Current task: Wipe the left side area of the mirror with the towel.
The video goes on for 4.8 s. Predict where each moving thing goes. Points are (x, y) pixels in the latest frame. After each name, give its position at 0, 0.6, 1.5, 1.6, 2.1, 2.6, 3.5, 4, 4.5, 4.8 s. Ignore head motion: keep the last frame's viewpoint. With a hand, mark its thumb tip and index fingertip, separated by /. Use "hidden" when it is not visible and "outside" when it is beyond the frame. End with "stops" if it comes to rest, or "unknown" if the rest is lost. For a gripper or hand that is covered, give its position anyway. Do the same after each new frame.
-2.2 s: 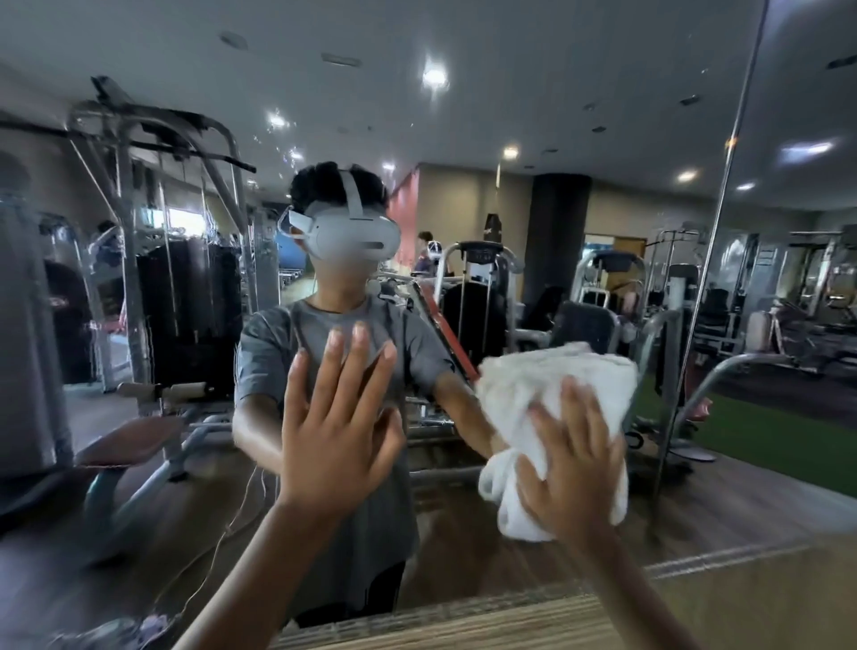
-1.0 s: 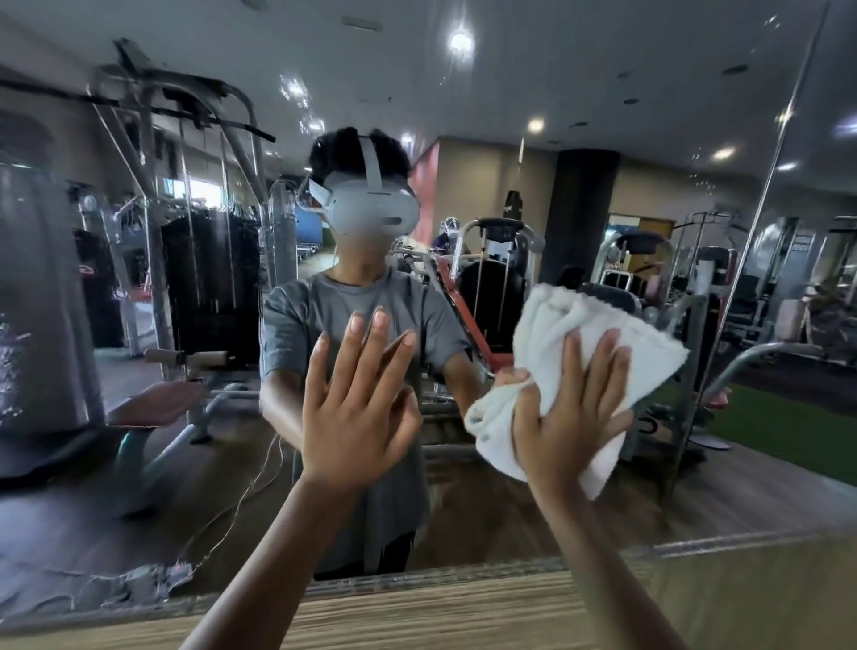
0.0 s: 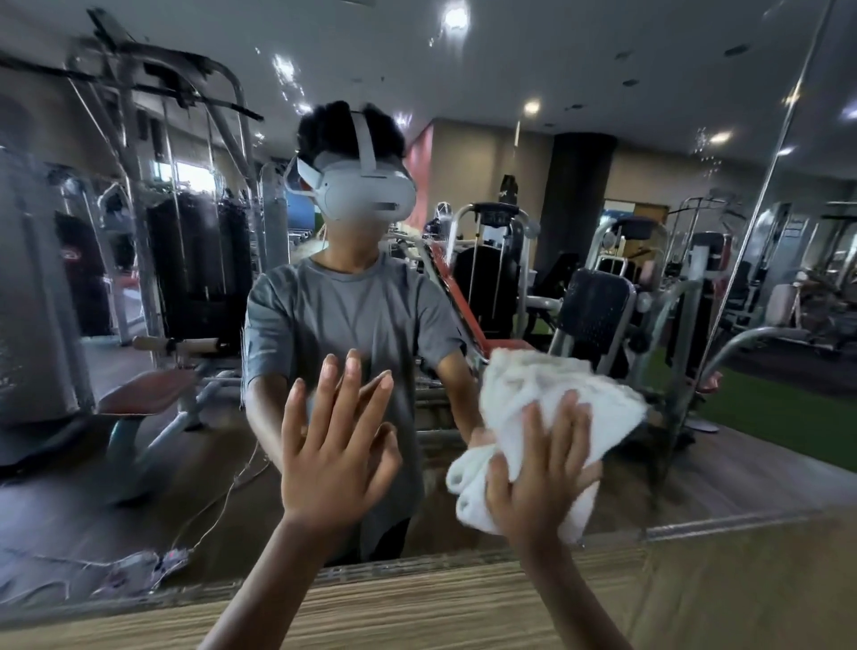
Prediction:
white towel: (546, 436) (524, 488) (530, 461) (584, 421) (597, 318) (600, 262) (611, 213) (643, 91) outside (601, 27)
left hand: (382, 421)/(377, 372) (382, 424)/(377, 371) (383, 426)/(378, 370) (386, 426)/(381, 370) (389, 339)/(378, 272) (395, 296)/(380, 246) (406, 220)/(390, 152) (410, 109)/(391, 7) outside outside
right hand: (493, 442)/(524, 396) (486, 510)/(492, 463) (496, 482)/(496, 429) (544, 429)/(568, 377) (562, 320)/(590, 259) (550, 253)/(590, 187) (577, 205)/(599, 128) (603, 88)/outside outside (560, 73)/outside

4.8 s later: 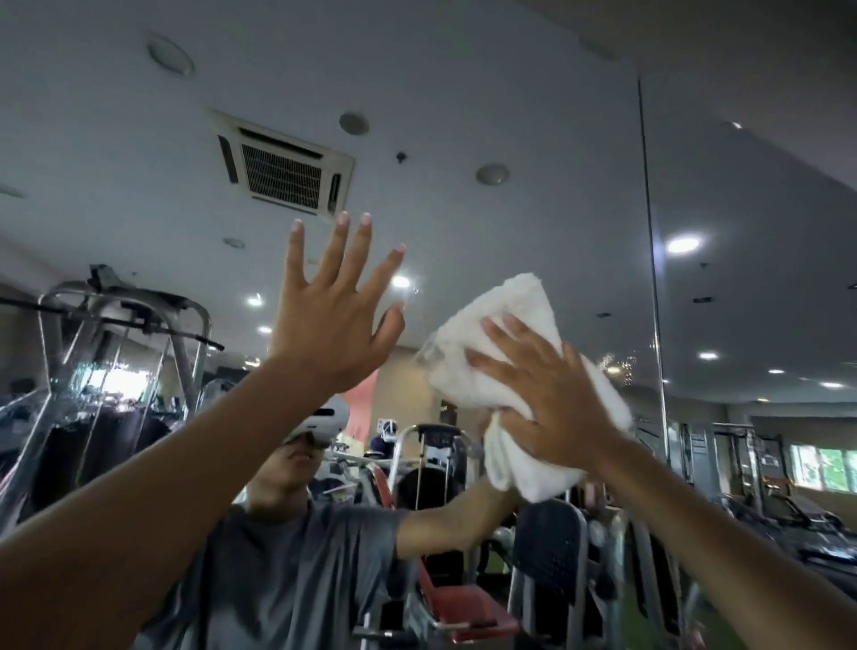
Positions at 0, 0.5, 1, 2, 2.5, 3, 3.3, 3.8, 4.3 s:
white towel: (520, 381) (535, 333) (547, 286) (544, 204) (537, 172) (507, 156) (428, 172) (384, 176) (381, 228)
left hand: (400, 304)/(391, 243) (397, 285)/(376, 258) (403, 260)/(399, 195) (400, 264)/(372, 201) (397, 262)/(359, 201) (367, 260)/(353, 205) (332, 250)/(296, 187) (272, 248)/(247, 183) (234, 295)/(230, 227)
right hand: (494, 404)/(466, 344) (509, 344)/(488, 287) (522, 286)/(511, 233) (516, 180)/(521, 143) (515, 145)/(520, 117) (478, 122)/(491, 97) (414, 190)/(382, 136) (366, 195)/(329, 139) (366, 257)/(330, 198)

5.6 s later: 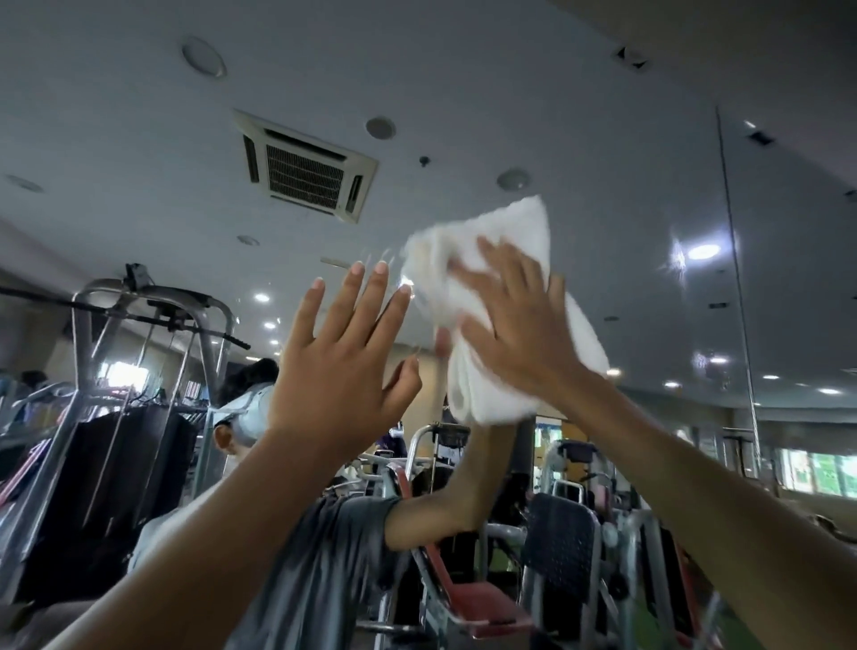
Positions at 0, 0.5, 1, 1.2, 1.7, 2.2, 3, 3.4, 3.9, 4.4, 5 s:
white towel: (501, 306) (502, 354) (521, 377) (554, 326) (546, 375) (525, 470) (539, 490) (562, 487) (560, 537) (563, 559) outside
left hand: (409, 355)/(392, 285) (396, 396)/(380, 321) (391, 401)/(377, 329) (391, 402)/(375, 330) (388, 402)/(376, 329) (359, 446)/(350, 370) (354, 466)/(345, 387) (350, 476)/(340, 397) (316, 553)/(312, 465) (317, 555)/(313, 465) outside/(302, 566)
right hand: (461, 313)/(453, 258) (462, 373)/(446, 314) (491, 405)/(459, 351) (533, 305)/(537, 255) (513, 364)/(525, 308) (483, 480)/(477, 411) (494, 491)/(502, 421) (525, 473)/(539, 411) (520, 521)/(539, 458) (520, 547)/(543, 481) outside

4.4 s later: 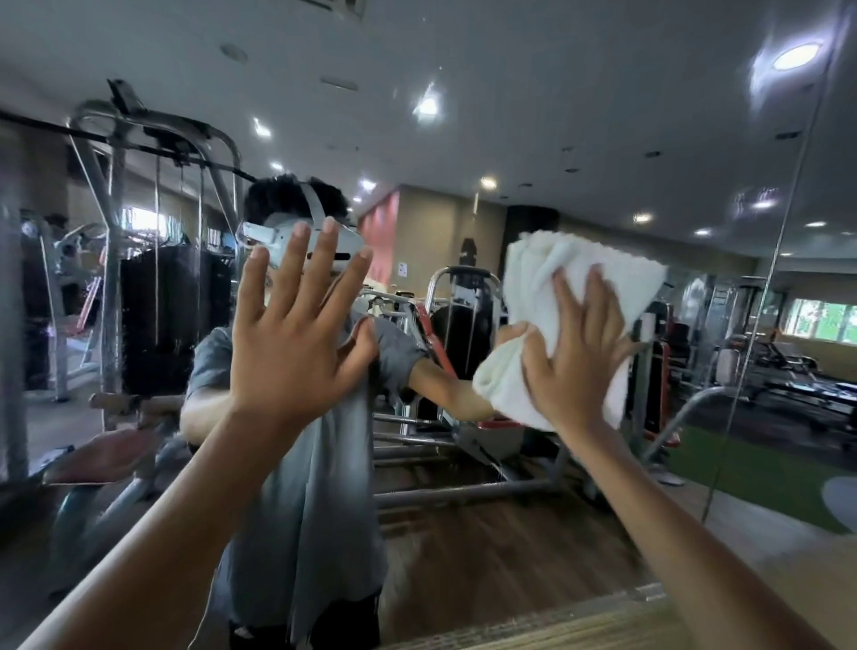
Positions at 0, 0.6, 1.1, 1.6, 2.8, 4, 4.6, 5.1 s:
white towel: (569, 328) (500, 428) (480, 510) (492, 487) (450, 571) (496, 404) (506, 319) (545, 198)
left hand: (365, 312)/(354, 240) (363, 387)/(353, 321) (351, 459)/(347, 401) (349, 460)/(343, 403) (350, 458)/(343, 402) (350, 464)/(345, 405) (390, 259)/(376, 196) (379, 213)/(365, 130)
right hand: (533, 320)/(560, 269) (471, 452)/(449, 412) (460, 539)/(428, 519) (468, 507)/(463, 459) (426, 607)/(426, 555) (454, 418)/(460, 358) (487, 352)/(444, 316) (526, 230)/(486, 179)

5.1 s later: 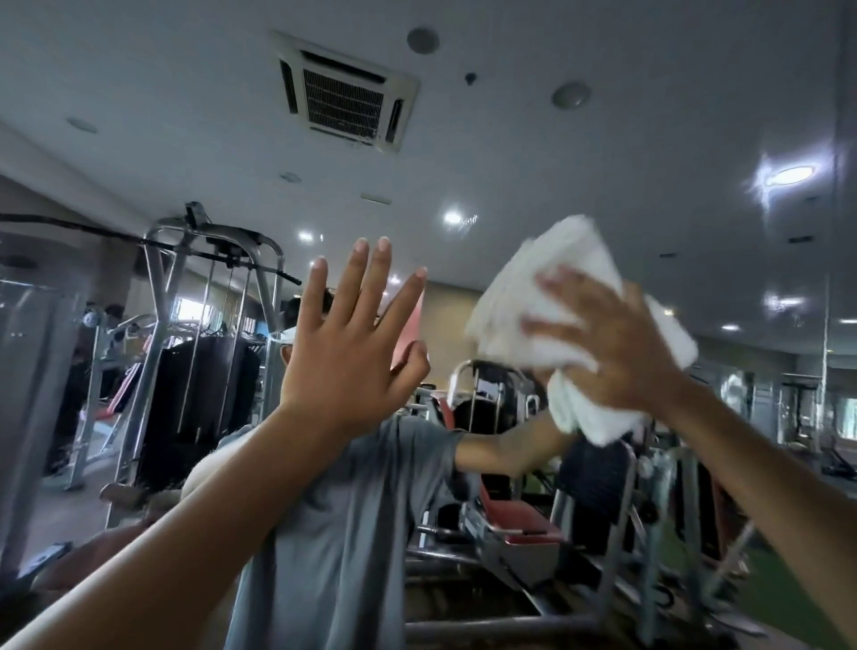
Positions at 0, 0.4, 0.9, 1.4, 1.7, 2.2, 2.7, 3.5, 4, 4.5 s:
white towel: (576, 326) (565, 287) (558, 194) (583, 123) (480, 95) (452, 75) (461, 81) (474, 115) (425, 191) (436, 185)
left hand: (414, 340)/(406, 267) (426, 216)/(412, 153) (427, 199)/(420, 130) (419, 201)/(393, 120) (413, 194)/(378, 121) (406, 192)/(370, 119) (367, 214)/(359, 149) (289, 216)/(286, 149) (284, 226)/(272, 158) (285, 227)/(273, 158)
right hand: (558, 354)/(517, 308) (540, 323)/(496, 276) (537, 222)/(500, 167) (559, 119)/(541, 58) (456, 119)/(418, 59) (418, 99)/(380, 35) (400, 77)/(395, 14) (416, 103)/(427, 35) (376, 209)/(364, 134) (409, 226)/(370, 161)

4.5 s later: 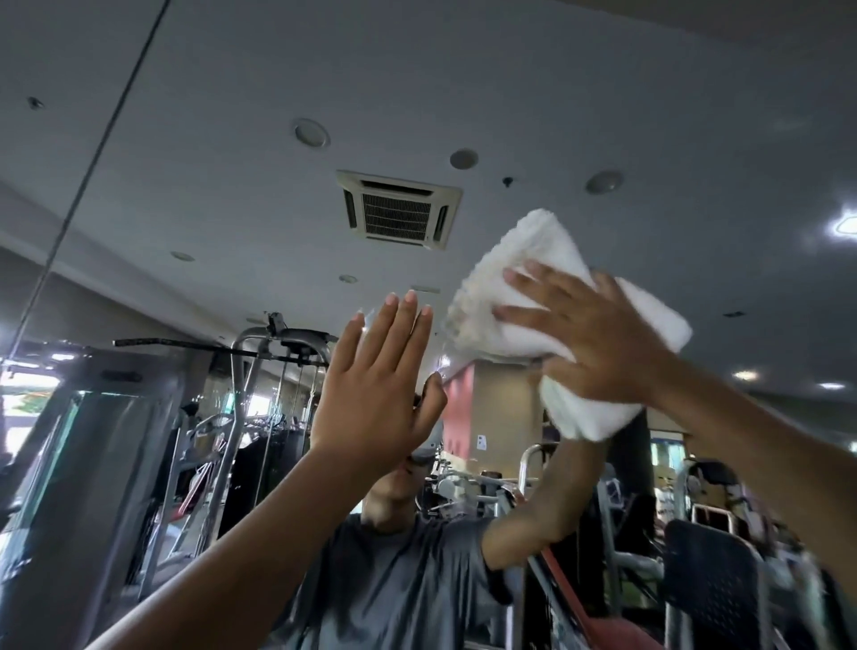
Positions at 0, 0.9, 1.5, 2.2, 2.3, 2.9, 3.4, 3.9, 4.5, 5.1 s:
white towel: (560, 319) (583, 357) (586, 392) (598, 446) (595, 467) (548, 621) (578, 605) (576, 605) outside outside
left hand: (433, 371)/(416, 310) (431, 444)/(407, 372) (429, 477)/(406, 404) (419, 518)/(400, 439) (419, 516)/(400, 438) (404, 645)/(385, 549) (401, 645)/(382, 551) outside/(377, 627) outside/(371, 649) outside
right hand: (536, 355)/(496, 303) (559, 384)/(523, 328) (537, 399)/(538, 331) (559, 470)/(541, 399) (537, 477)/(548, 404) outside/(473, 599) (544, 645)/(509, 566) (528, 631)/(520, 541) outside outside

